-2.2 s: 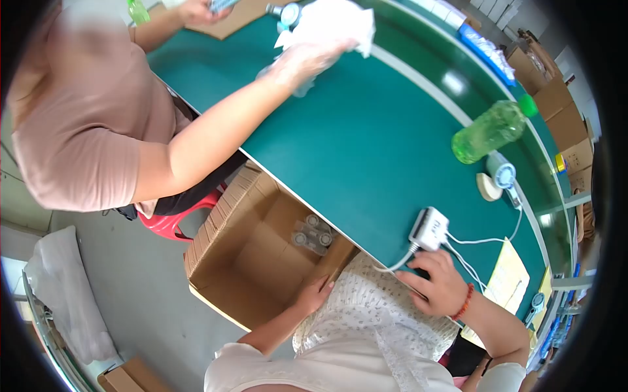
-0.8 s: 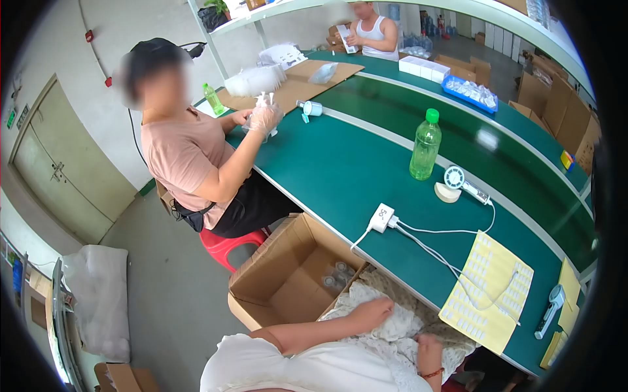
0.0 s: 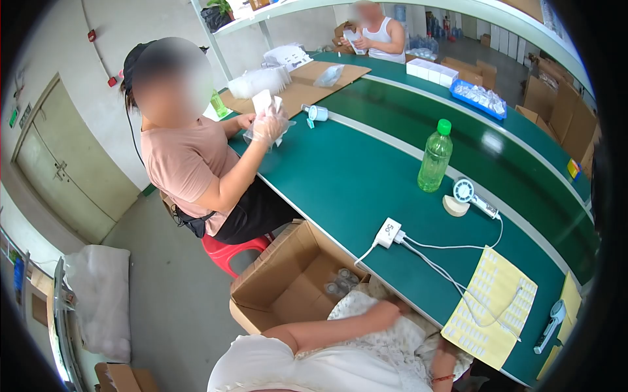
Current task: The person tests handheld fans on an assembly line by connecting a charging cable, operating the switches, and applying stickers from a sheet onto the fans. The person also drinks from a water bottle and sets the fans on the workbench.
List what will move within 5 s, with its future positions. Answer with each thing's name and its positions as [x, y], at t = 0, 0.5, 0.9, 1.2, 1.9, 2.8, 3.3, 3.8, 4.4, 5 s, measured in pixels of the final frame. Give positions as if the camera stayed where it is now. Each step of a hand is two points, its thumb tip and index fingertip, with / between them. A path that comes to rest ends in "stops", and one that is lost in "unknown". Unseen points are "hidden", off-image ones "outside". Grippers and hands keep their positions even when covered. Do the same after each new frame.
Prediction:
light blue handheld fan: [551, 324] [551, 324] [551, 324] [551, 324] [551, 324] [551, 324] [551, 324] [553, 324] [518, 238] [510, 247]
left hand: [404, 313]/[403, 306] [403, 315]/[405, 313] [420, 345]/[425, 343] [419, 351]/[424, 348] [406, 351]/[407, 346] [392, 343]/[390, 342] [417, 343]/[424, 335] [492, 299]/[492, 304] [513, 232]/[517, 236] [508, 241]/[507, 237]
right hand: [437, 344]/[440, 340] [438, 333]/[441, 329] [419, 324]/[423, 319] [425, 333]/[430, 328] [427, 326]/[432, 318] [419, 330]/[424, 318] [439, 365]/[443, 352] [539, 339]/[552, 340] [535, 261]/[515, 254] [506, 270]/[501, 261]

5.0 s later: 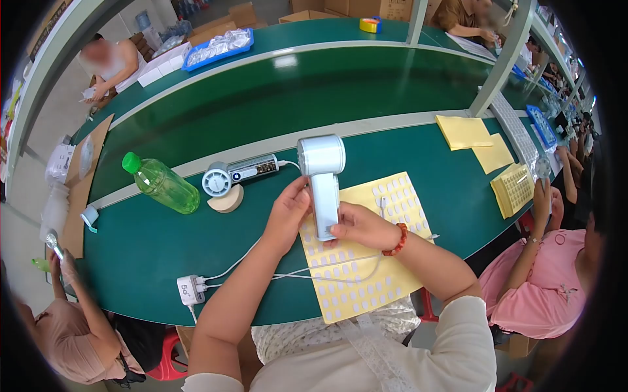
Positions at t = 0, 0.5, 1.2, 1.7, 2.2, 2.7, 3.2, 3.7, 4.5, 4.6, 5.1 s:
light blue handheld fan: [323, 181] [325, 261] [306, 181] [303, 161] [303, 162] [303, 161] [311, 161] [314, 161] [322, 155] [323, 154] [338, 158]
white charging cable: [358, 281] [358, 281] [358, 281] [363, 264] [348, 285] [349, 285] [348, 289] [349, 289] [358, 278] [357, 278] [353, 256]
left hand: [305, 191]/[309, 175] [301, 192]/[313, 178] [290, 175]/[319, 173] [293, 151]/[316, 155] [298, 153]/[311, 154] [297, 151]/[313, 154] [311, 158]/[323, 155] [307, 157]/[326, 154] [302, 150]/[319, 154] [301, 150]/[318, 153] [313, 153]/[336, 164]
right hand: [329, 228]/[318, 217] [346, 215]/[341, 201] [344, 209]/[344, 201] [373, 196]/[379, 192] [332, 213]/[327, 220] [336, 208]/[330, 218] [337, 214]/[333, 223] [335, 215]/[332, 222] [343, 203]/[330, 211] [344, 203]/[330, 209] [377, 169]/[379, 146]

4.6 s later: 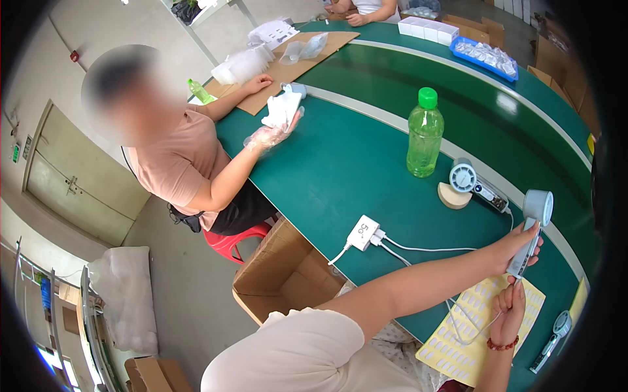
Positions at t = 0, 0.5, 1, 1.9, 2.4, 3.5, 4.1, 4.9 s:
light blue handheld fan: [529, 231] [535, 245] [542, 285] [545, 291] [544, 293] [547, 292] [549, 252] [558, 163]
white charging cable: [464, 340] [485, 321] stops
left hand: [535, 219]/[536, 231] [539, 230]/[539, 251] [532, 269]/[529, 285] [536, 268]/[530, 288] [535, 271]/[528, 291] [537, 269]/[532, 286] [536, 232]/[544, 254] [532, 221]/[537, 227]
right hand: [520, 283]/[510, 278] [550, 280]/[561, 265] [539, 283]/[558, 264] [553, 282]/[557, 263] [555, 281]/[556, 267] [558, 282]/[562, 265] [520, 281]/[529, 285] [550, 182]/[557, 190]

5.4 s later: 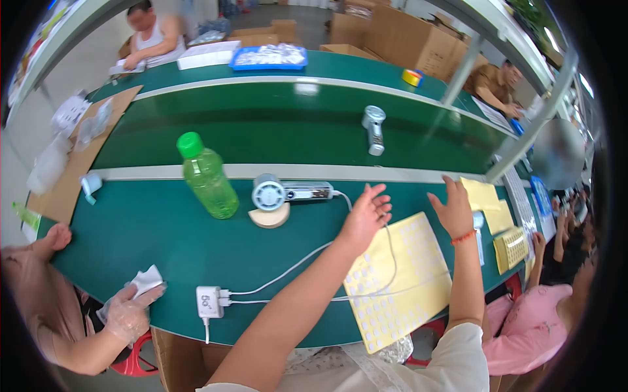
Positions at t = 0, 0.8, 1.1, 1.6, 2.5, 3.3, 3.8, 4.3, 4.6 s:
light blue handheld fan: [478, 231] [442, 201] [412, 195] [435, 183] [371, 187] [372, 198] [373, 200] [371, 201] [366, 198]
white charging cable: [389, 282] [389, 282] [389, 282] [389, 282] [389, 282] [389, 282] [389, 282] [392, 277] [418, 272]
left hand: [367, 186]/[383, 188] [368, 189]/[386, 190] [365, 191]/[382, 190] [381, 194]/[391, 190] [383, 197]/[382, 181] [384, 198]/[388, 188] [384, 198]/[392, 191] [365, 184]/[387, 198] [361, 184]/[378, 193]
right hand: [434, 198]/[448, 178] [464, 225]/[476, 204] [439, 216]/[451, 194] [433, 220]/[427, 198] [392, 241]/[396, 232] [391, 245]/[393, 219] [391, 246]/[396, 220] [400, 226]/[400, 221] [416, 228]/[413, 223]

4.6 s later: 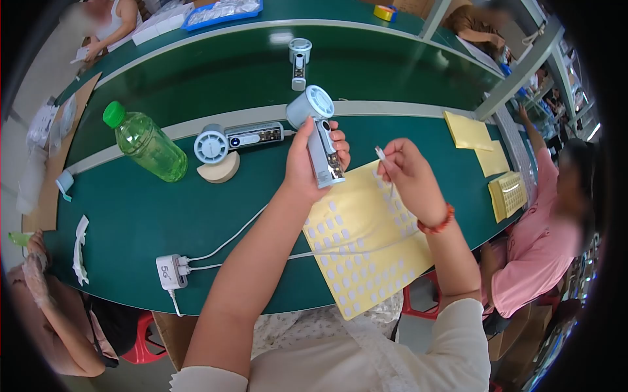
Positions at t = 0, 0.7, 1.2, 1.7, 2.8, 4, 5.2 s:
light blue handheld fan: [320, 134] [306, 137] [319, 134] [348, 139] [371, 152] [395, 145] [404, 153]
white charging cable: [394, 220] [320, 284] [325, 283] [328, 287] [365, 268] stops
left hand: [308, 117]/[332, 127] [317, 121]/[332, 127] [331, 132]/[340, 131] [337, 150]/[349, 144] [342, 133]/[374, 156] [370, 152]/[377, 154] [361, 152]/[373, 158]
right hand: [386, 166]/[382, 160] [347, 194]/[330, 196] [351, 196]/[337, 199] [344, 208]/[328, 214] [407, 151]/[403, 120] [382, 140]/[396, 127] [382, 145]/[393, 133]

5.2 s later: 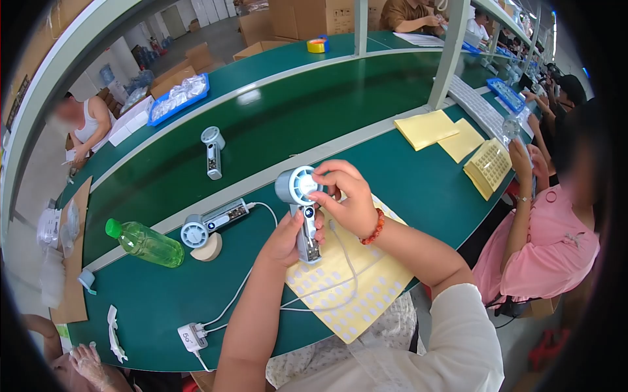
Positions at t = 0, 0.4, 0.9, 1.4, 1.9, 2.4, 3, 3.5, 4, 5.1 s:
light blue handheld fan: [304, 211] [308, 213] [278, 205] [291, 155] [276, 114] [258, 120] [252, 132] stops
light blue handheld fan: hidden hidden hidden hidden hidden hidden hidden [457, 140] [457, 140] [299, 197]
white charging cable: [350, 298] [350, 298] [350, 298] [350, 298] [350, 298] [350, 298] [348, 293] [346, 295] [347, 287] [335, 296]
left hand: [296, 209]/[316, 207] [297, 210]/[318, 208] [269, 200]/[293, 184] [288, 194]/[311, 182] [317, 204]/[328, 188] [314, 201]/[325, 186] [328, 214]/[328, 202] [321, 213]/[316, 221] [319, 212]/[314, 221] [260, 189]/[293, 173]
right hand: [313, 196]/[318, 183] [317, 195]/[320, 182] [306, 224]/[312, 200] [306, 193]/[317, 179] [291, 138]/[306, 131] [275, 141]/[291, 132] [351, 209]/[338, 196] [373, 256]/[363, 244] [410, 264]/[413, 253] [348, 195]/[340, 170]

